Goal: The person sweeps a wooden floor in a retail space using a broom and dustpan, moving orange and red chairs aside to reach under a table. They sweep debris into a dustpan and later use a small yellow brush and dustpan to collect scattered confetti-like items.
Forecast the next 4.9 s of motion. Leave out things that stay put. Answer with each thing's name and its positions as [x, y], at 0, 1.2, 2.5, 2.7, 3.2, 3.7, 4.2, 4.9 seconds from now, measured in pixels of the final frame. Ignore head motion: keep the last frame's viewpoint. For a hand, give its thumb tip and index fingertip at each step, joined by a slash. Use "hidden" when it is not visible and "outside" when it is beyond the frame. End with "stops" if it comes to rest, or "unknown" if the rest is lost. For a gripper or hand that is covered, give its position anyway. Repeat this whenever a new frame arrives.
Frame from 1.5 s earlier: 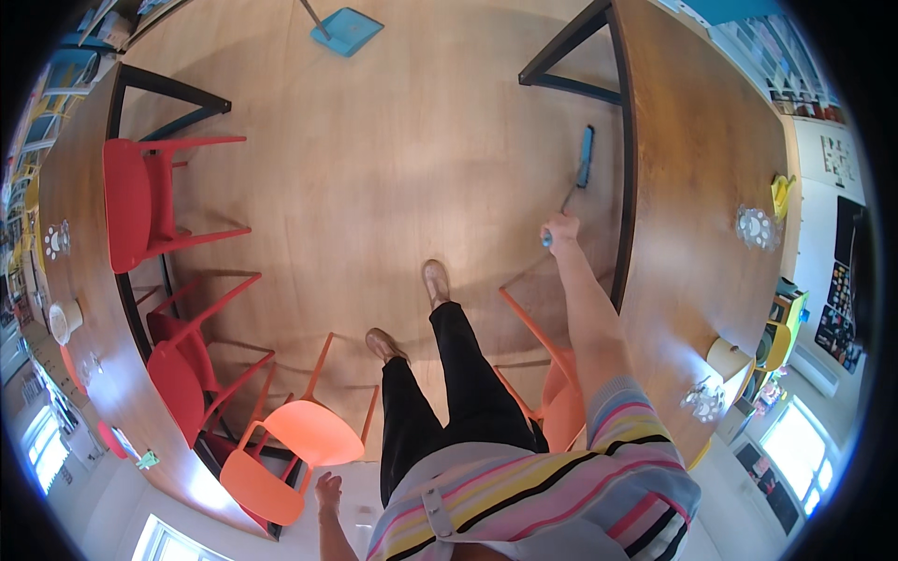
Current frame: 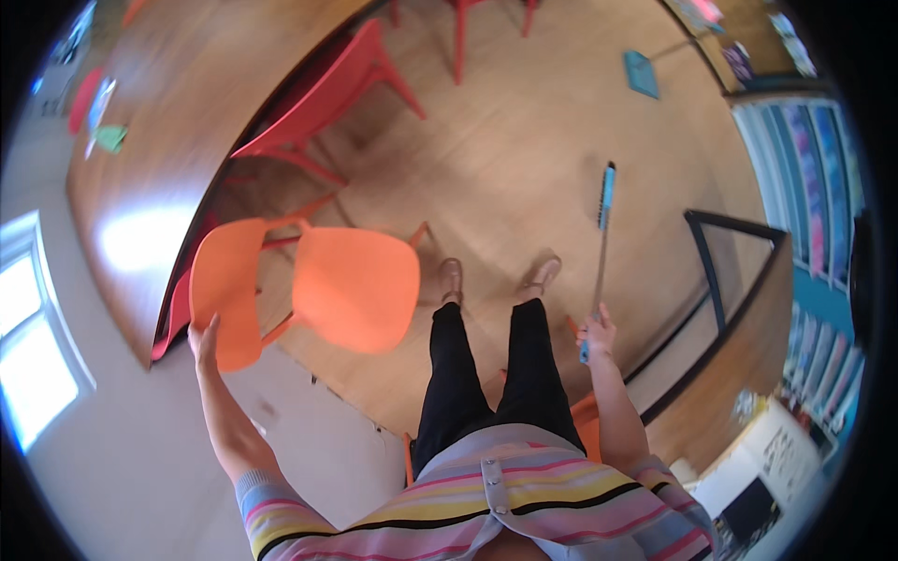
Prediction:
blue broom with metal handle: [602, 259] [741, 203] [782, 257] [714, 222] [462, 340] [397, 392] [487, 322] [599, 242]
orange plastic chair: [316, 288] [629, 249] [711, 312] stops
left hand: [214, 313]/[196, 309] [601, 262]/[597, 256] [665, 351]/[660, 345] [556, 351]/[548, 345] [424, 450]/[424, 448] [452, 481]/[456, 478] [451, 467]/[456, 465] [443, 453]/[443, 450]
right hand: [588, 317]/[602, 303] [690, 353]/[706, 324] [740, 338]/[748, 322] [698, 328]/[704, 311] [539, 371]/[530, 356] [442, 397]/[440, 390] [560, 339]/[550, 327] [666, 289]/[661, 274]

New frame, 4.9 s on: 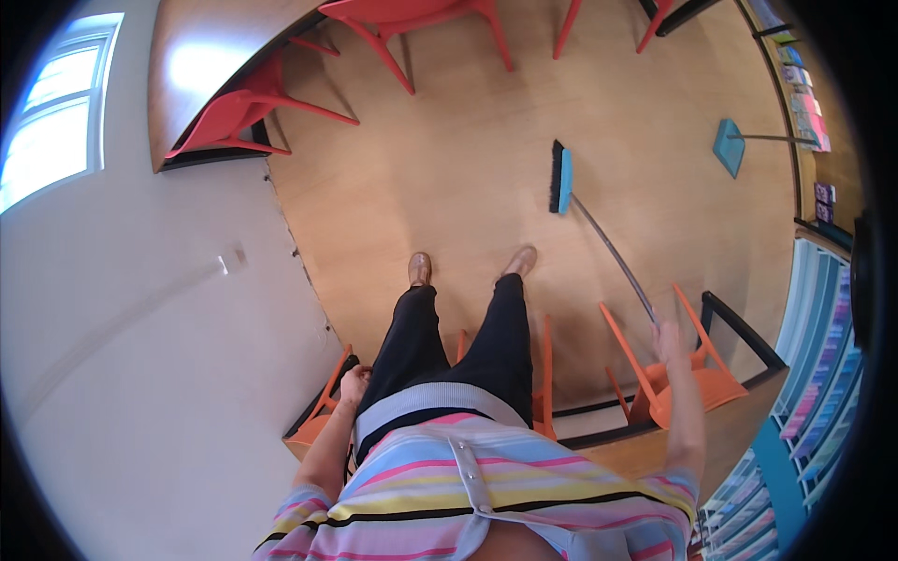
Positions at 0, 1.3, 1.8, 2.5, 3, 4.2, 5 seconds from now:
blue broom with metal handle: [608, 245] [426, 160] [379, 150] [270, 118] [311, 114] [303, 139] [382, 113]
red plastic chair: [234, 115] [255, 166] [319, 274] [353, 294] [355, 295] [364, 308] [359, 307]
left hand: [367, 372]/[370, 371] [239, 242]/[245, 239] [323, 382]/[327, 379] [348, 404]/[352, 403] [350, 402]/[355, 401] [364, 408]/[371, 414] [359, 406]/[367, 409]
right hand: [651, 325]/[653, 309] [479, 258]/[482, 238] [429, 206]/[437, 195] [292, 118]/[296, 111] [338, 129]/[345, 119] [345, 129]/[344, 122] [448, 128]/[443, 115]

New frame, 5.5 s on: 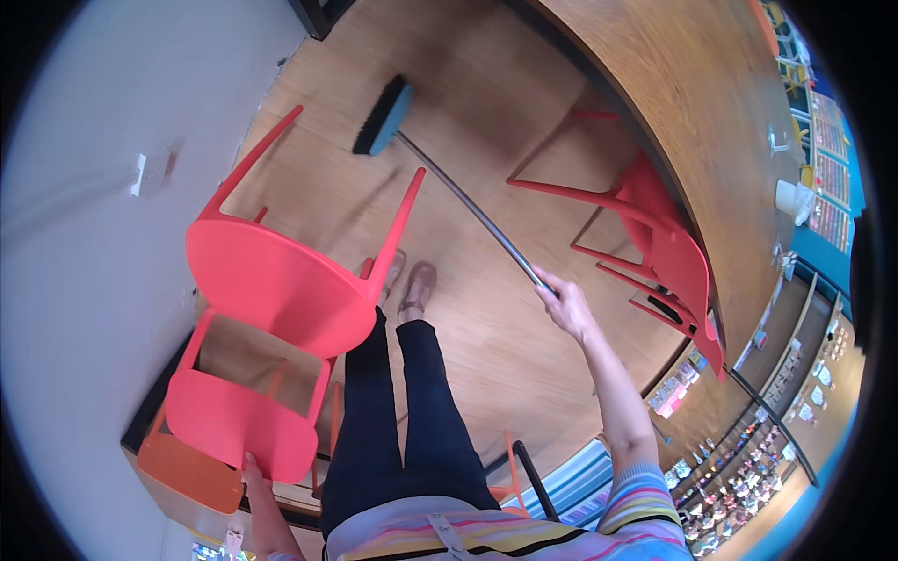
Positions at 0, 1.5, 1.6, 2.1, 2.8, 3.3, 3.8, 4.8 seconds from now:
blue broom with metal handle: [459, 194] [542, 177] [536, 203] [577, 135] [545, 156] [483, 284] [488, 231] [516, 338]
red plastic chair: [269, 320] [271, 308] [272, 307] [273, 300] [271, 292] [268, 279] [261, 276] [311, 203]
left hand: [247, 450]/[247, 450] [244, 452]/[242, 449] [244, 450]/[243, 448] [242, 447]/[242, 444] [242, 444]/[243, 439] [238, 436]/[245, 434] [236, 437]/[242, 438] [259, 385]/[248, 346]
right hand: [542, 290]/[540, 269] [559, 253]/[555, 244] [555, 286]/[555, 271] [577, 155]/[576, 163] [536, 207]/[537, 198] [484, 374]/[488, 357] [494, 350]/[502, 327] [510, 438]/[515, 424]

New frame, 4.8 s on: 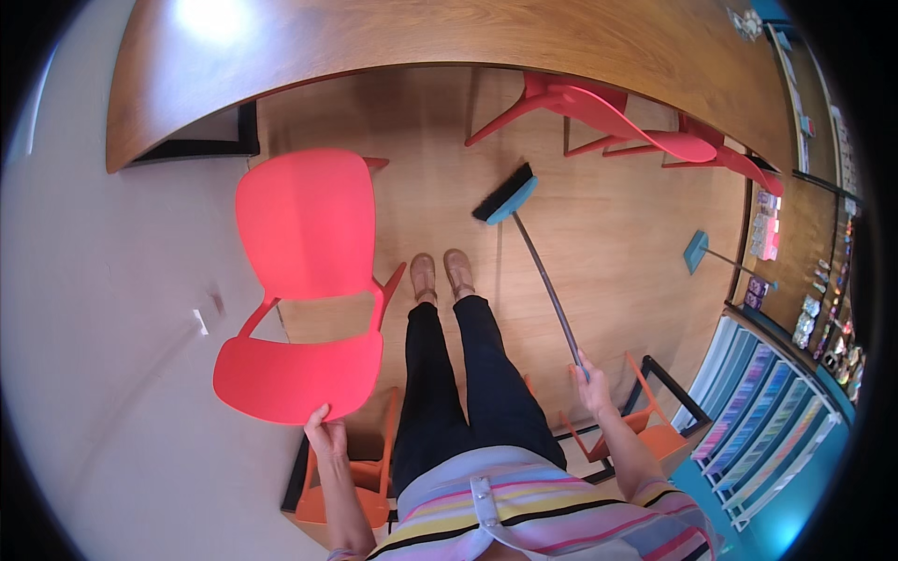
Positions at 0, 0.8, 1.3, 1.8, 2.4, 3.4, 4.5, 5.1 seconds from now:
blue broom with metal handle: [540, 273] [535, 251] [571, 257] [624, 294] [597, 281] [609, 196] [581, 189] [558, 112]
red plastic chair: [309, 273] [256, 125] [252, 123] [245, 117] stops
red plastic chair: [589, 108] [589, 108] [589, 108] [589, 108] [598, 117] [424, 285] [389, 320] [368, 310]
left hand: [323, 404]/[311, 384] [189, 151]/[213, 142] [198, 148]/[225, 140] [568, 131]/[536, 134] [571, 119]/[572, 122] [417, 430]/[405, 418] [413, 465]/[420, 463] [407, 471]/[406, 467]
right hand: [580, 367]/[581, 351] [580, 338]/[579, 321] [607, 328]/[607, 313] [634, 368]/[635, 353] [620, 338]/[618, 324] [623, 280]/[626, 263] [596, 275]/[599, 261] [574, 166]/[574, 155]

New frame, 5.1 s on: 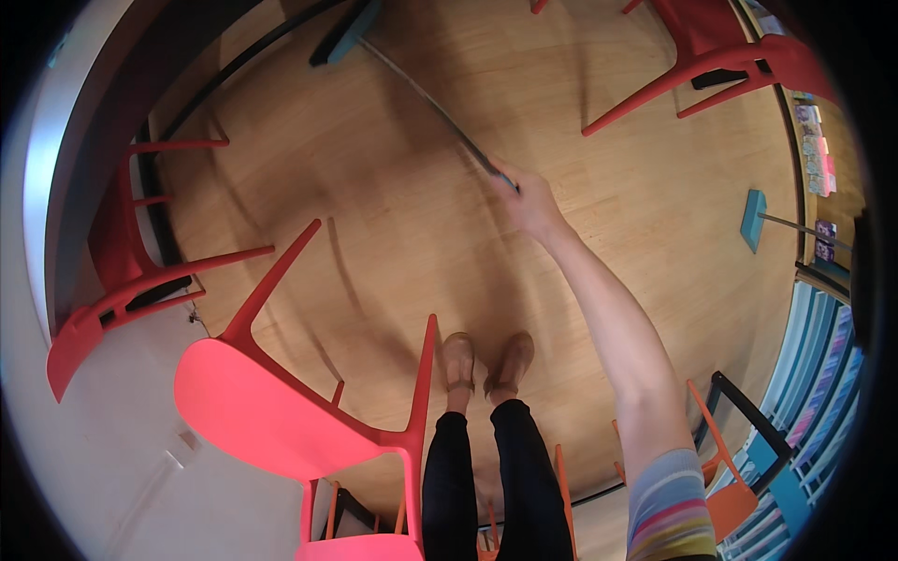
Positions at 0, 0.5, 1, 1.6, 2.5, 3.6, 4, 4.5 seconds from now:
blue broom with metal handle: [428, 101] [534, 127] [557, 242] [588, 302] [494, 312] [674, 322] [714, 239] [670, 109]
red plastic chair: [302, 442] [304, 439] [300, 433] [301, 418] [292, 429] [301, 349] [430, 140] [488, 5]
left hand: outside outside outside outside outside [252, 558]/[254, 513] [142, 409]/[195, 356] unknown
right hand: [499, 180]/[495, 159] [562, 216]/[567, 195] [595, 423]/[604, 390] [639, 431]/[643, 405] [585, 411]/[581, 386] [674, 418]/[680, 398] [702, 352]/[707, 330] [682, 180]/[679, 166]

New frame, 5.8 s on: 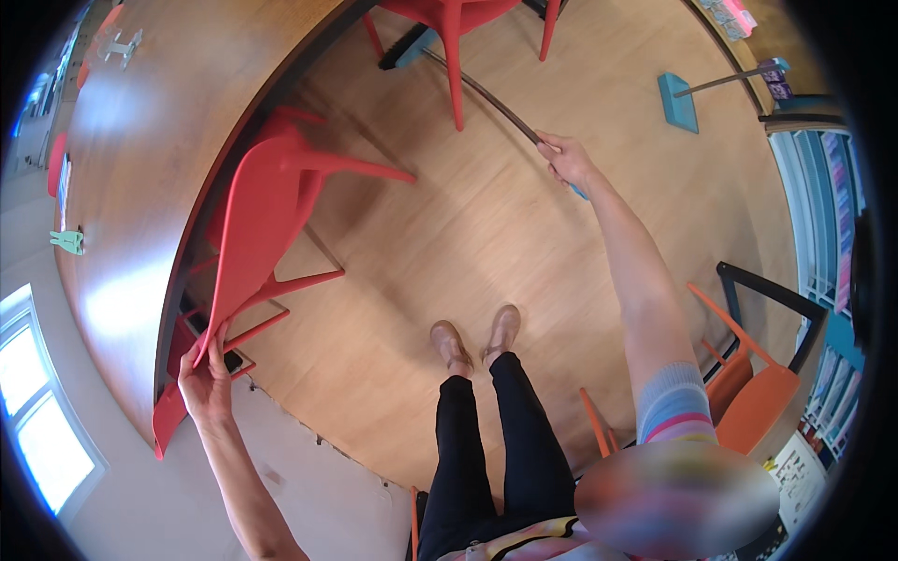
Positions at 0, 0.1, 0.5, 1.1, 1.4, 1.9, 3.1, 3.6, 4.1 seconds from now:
blue broom with metal handle: [484, 94] [474, 92] [564, 150] [524, 269] [552, 264] [659, 243] [676, 261] [495, 433] [532, 383]
red plastic chair: [267, 217] [254, 218] [229, 229] [230, 227] [227, 228] [234, 226] [222, 219] [231, 208] [216, 204]
left hand: [191, 344]/[207, 326] [185, 344]/[202, 323] [162, 331]/[180, 315] [166, 325]/[180, 306] [166, 326]/[179, 306] [170, 319]/[181, 301] [159, 316]/[170, 297] [158, 299]/[172, 280] [148, 287]/[165, 273]
right hand: [539, 148]/[535, 137] [530, 138]/[527, 129] [626, 227]/[624, 210] [614, 351]/[606, 330] [640, 335]/[633, 317] [721, 337]/[718, 316] [727, 366]/[726, 344] [447, 516]/[457, 507] [486, 466]/[498, 457]

